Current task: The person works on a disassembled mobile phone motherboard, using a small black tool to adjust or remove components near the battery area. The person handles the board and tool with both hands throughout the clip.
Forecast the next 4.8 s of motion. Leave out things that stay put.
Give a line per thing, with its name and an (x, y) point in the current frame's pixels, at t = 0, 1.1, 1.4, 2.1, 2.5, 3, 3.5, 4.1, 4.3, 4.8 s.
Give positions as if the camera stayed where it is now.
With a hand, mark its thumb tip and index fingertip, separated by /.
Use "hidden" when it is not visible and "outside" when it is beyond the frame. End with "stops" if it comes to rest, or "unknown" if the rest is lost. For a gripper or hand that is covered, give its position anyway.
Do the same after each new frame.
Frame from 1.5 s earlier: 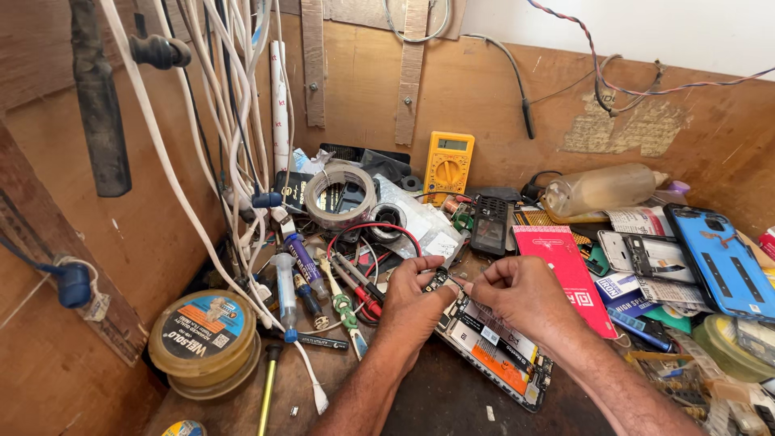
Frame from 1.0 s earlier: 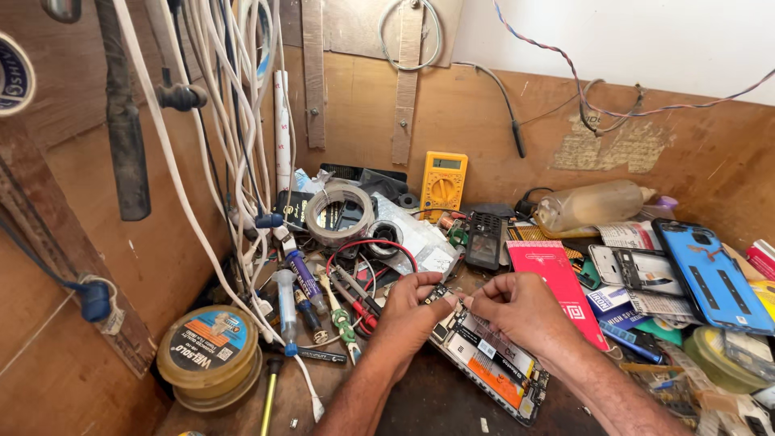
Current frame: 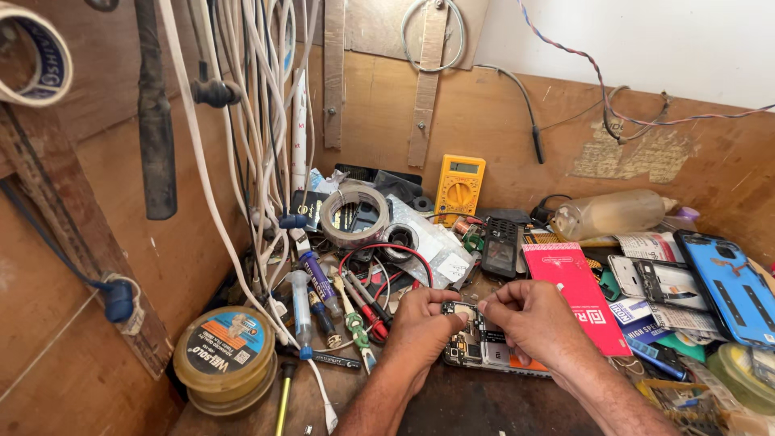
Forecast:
left hand: (466, 317)/(457, 296) (463, 315)/(454, 294) (462, 315)/(455, 293) (460, 320)/(451, 289) (463, 313)/(451, 292) (462, 311)/(448, 292) (459, 308)/(445, 290) stops

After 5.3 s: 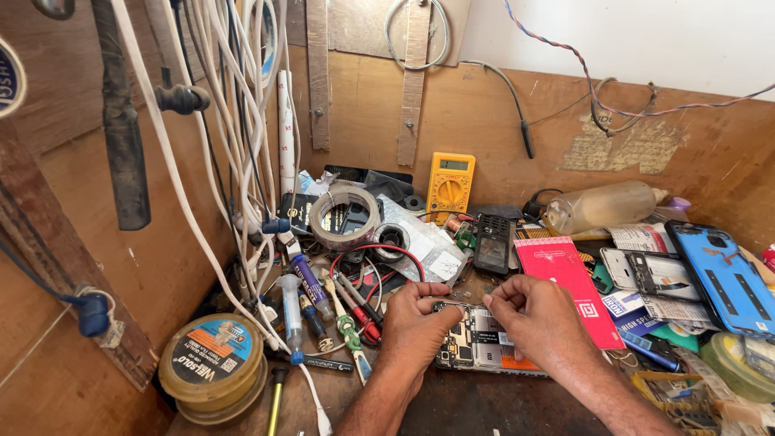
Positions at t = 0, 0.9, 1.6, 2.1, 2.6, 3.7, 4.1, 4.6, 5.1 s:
right hand: (483, 296)/(496, 309) (484, 300)/(497, 311) (487, 303)/(498, 312) (489, 299)/(500, 307) (493, 303)/(506, 310) (470, 296)/(476, 298) (475, 299)/(477, 299) (478, 300)/(482, 303) (489, 300)/(492, 304)

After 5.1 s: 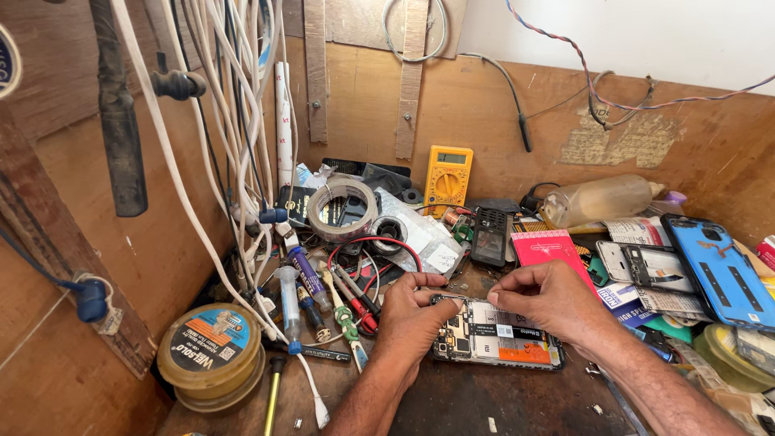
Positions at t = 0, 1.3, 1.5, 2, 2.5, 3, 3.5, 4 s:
disassembled phone with exposed board and battery: (495, 333) (496, 332) (496, 332) (496, 332) (494, 330) (490, 329) (489, 321) (488, 302)
left hand: (460, 304)/(442, 281) (459, 304)/(443, 278) (459, 304)/(441, 279) (459, 304)/(441, 280) (447, 300)/(438, 276) (445, 298)/(439, 276) (443, 295)/(445, 275) (435, 283)/(440, 264)
right hand: (492, 298)/(494, 302) (512, 303)/(513, 303) (517, 300)/(520, 305) (517, 302)/(521, 307) (516, 295)/(516, 299) (526, 306)/(528, 286) (588, 306)/(586, 291) (561, 325)/(564, 308)

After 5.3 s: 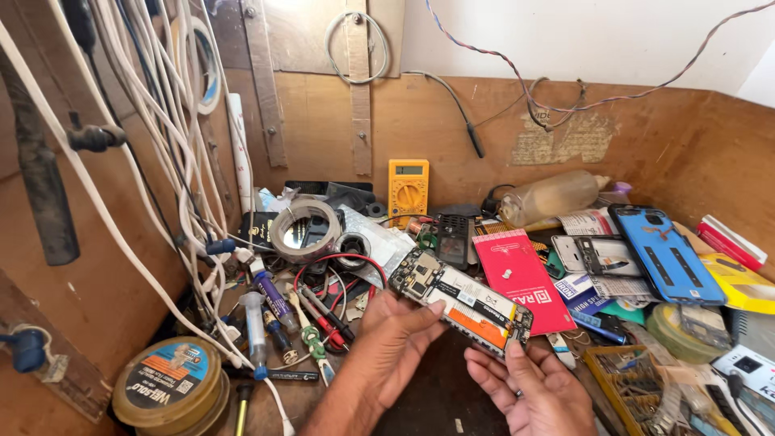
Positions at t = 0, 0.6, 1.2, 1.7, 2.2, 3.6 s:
disassembled phone with exposed board and battery: (460, 303) (410, 312) (411, 353) (420, 332) (417, 332) (408, 350)
left hand: (438, 304)/(434, 276) (389, 286)/(407, 287) (413, 319)/(404, 309) (437, 357)/(395, 275) (433, 354)/(385, 270) (353, 308)/(357, 292)
right hand: (516, 346)/(500, 335) (535, 358)/(526, 345) (517, 350)/(514, 340) (505, 347)/(506, 335) (504, 348)/(505, 337) (511, 360)/(510, 345)

